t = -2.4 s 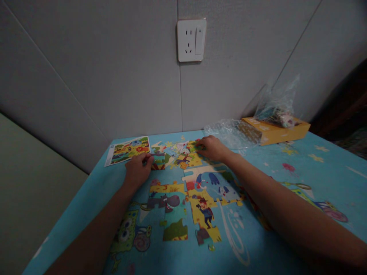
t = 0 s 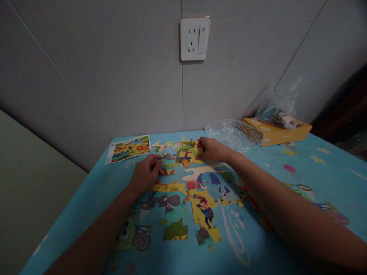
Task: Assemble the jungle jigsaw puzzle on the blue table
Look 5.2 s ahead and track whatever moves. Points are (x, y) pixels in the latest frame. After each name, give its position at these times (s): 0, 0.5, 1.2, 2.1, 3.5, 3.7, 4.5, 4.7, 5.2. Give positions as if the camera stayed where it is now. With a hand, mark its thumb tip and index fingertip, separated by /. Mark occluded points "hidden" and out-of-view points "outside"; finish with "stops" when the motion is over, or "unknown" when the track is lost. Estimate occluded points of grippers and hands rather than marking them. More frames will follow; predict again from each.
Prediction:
teal puzzle piece with red plant: (166, 169) (164, 161) hidden hidden hidden hidden hidden hidden hidden
yellow puzzle piece with crocodile tail: (197, 155) (197, 145) (201, 144) (208, 141) (177, 158) (177, 159) (170, 163) (170, 162) (177, 156)
green treetop puzzle piece with cream edge: hidden hidden (166, 164) (166, 164) (161, 154) (161, 152) (157, 152) (153, 158) (151, 161)
left hand: (162, 162)/(162, 161) (158, 158)/(158, 156) (164, 165)/(168, 157) (164, 164)/(166, 154) (156, 166)/(163, 155) (156, 159)/(159, 152) (157, 155)/(151, 144) (150, 154)/(151, 148) (155, 161)/(158, 156)
right hand: (198, 158)/(197, 148) (203, 145)/(201, 140) (203, 149)/(202, 144) (208, 137)/(208, 139) (175, 156)/(179, 157) (175, 159)/(177, 155) (173, 165)/(169, 162) (172, 166)/(170, 153) (181, 150)/(182, 157)

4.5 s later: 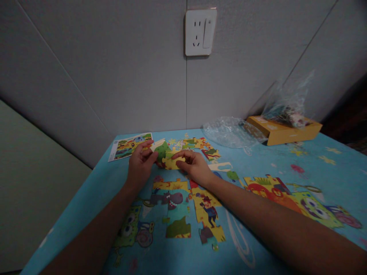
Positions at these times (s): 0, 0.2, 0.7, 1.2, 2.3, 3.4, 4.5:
yellow puzzle piece with crocodile tail: (173, 160) (173, 160) (180, 154) (186, 153) (182, 156) (183, 156) (183, 151)
green treetop puzzle piece with cream edge: (160, 150) (155, 155) (153, 158) hidden hidden hidden hidden
left hand: (159, 152)/(154, 141) (153, 151)/(154, 145) (158, 159)/(161, 154) (159, 160)/(164, 157) (165, 164)/(168, 157) (162, 154)/(160, 155) (168, 157)/(160, 155)
right hand: (176, 163)/(172, 159) (175, 164)/(173, 151) (184, 148)/(185, 155) (189, 149)/(189, 148) (186, 155)/(187, 153) (180, 153)/(180, 148) (184, 148)/(188, 149)

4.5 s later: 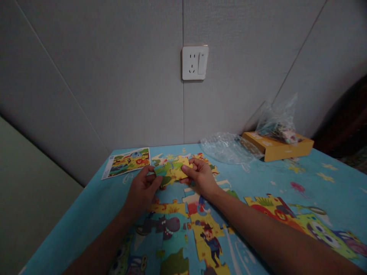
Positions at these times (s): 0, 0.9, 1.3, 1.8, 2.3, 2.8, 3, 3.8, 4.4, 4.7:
yellow puzzle piece with crocodile tail: (181, 169) (181, 171) (181, 172) (182, 169) outside outside outside outside outside outside
puzzle piece with crocodile head and bush: (164, 175) (165, 175) (165, 176) (162, 174) (162, 179) (160, 177) (160, 177) (155, 221) outside outside
left hand: (165, 176)/(157, 173) (164, 178)/(157, 173) (164, 178)/(156, 173) (159, 174)/(157, 166) (163, 178)/(161, 170) (160, 174)/(159, 168) (160, 175)/(158, 168) (161, 216)/(155, 209) (140, 268)/(158, 255) (142, 248)/(153, 243)
right hand: (181, 167)/(186, 167) (181, 169)/(187, 170) (181, 170)/(189, 170) (180, 169)/(177, 157) outside outside/(156, 269) outside (190, 264)/(175, 261) (186, 267)/(180, 270) (186, 274)/(181, 271)

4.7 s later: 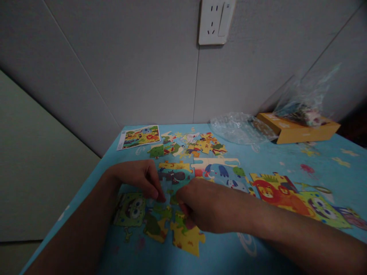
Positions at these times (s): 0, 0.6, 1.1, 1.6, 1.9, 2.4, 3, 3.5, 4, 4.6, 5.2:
yellow puzzle piece with crocodile tail: (187, 234) (179, 238) (172, 240) (169, 238) (172, 241) (174, 236) (176, 230) (175, 236) (165, 235) stops
puzzle piece with crocodile head and bush: (157, 223) (155, 226) (154, 225) (154, 227) (154, 227) (153, 226) (155, 228) stops
left hand: (156, 200)/(165, 199) (159, 198)/(163, 200) (160, 194)/(165, 201) stops
right hand: (193, 221)/(188, 218) (187, 220)/(180, 218) (181, 244)/(178, 245) (182, 251)/(181, 256) (187, 255)/(183, 249) (169, 245)/(166, 247) (179, 237)/(178, 220) (175, 254)/(179, 232) (164, 257)/(172, 230) (171, 256)/(165, 221) (175, 251)/(176, 249)

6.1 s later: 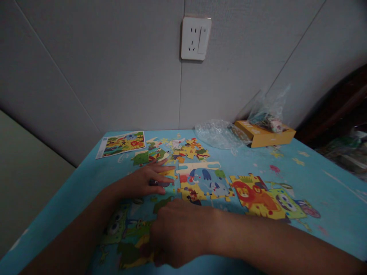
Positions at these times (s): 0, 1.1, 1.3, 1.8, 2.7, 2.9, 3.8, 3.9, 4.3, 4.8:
yellow puzzle piece with crocodile tail: (149, 244) (159, 239) stops
green leafy puzzle piece: hidden (184, 150) (185, 142) (186, 137) hidden hidden hidden hidden hidden hidden
left hand: (166, 194)/(174, 185) (166, 189)/(173, 179) (165, 189)/(172, 179) (165, 188)/(173, 178) (165, 188)/(173, 178) (165, 188)/(173, 177) (162, 172)/(167, 170) (162, 172)/(167, 171) (155, 163)/(155, 152) (151, 158)/(148, 149)
right hand: (157, 264)/(147, 256) (187, 155)/(185, 153) (192, 138)/(189, 142) (192, 138)/(188, 139) (179, 161)/(176, 142) (180, 160)/(178, 141) (184, 151)/(180, 137) (184, 151)/(179, 138) (181, 153)/(175, 148) (182, 151)/(176, 147)

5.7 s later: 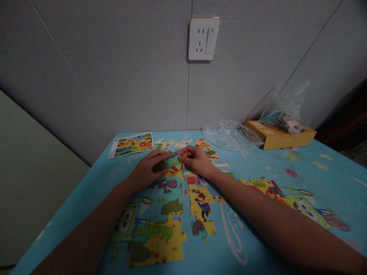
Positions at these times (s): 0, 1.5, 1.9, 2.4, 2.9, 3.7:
teal puzzle piece with red plant: (171, 164) (119, 247) (115, 258) (116, 259) (117, 262) (118, 262)
left hand: (169, 169)/(174, 156) (114, 223)/(121, 213) (117, 241)/(126, 217) (123, 259)/(135, 225) (124, 261)/(137, 234) (125, 261)/(136, 234)
right hand: (178, 159)/(180, 155) (178, 166)/(174, 164) stops

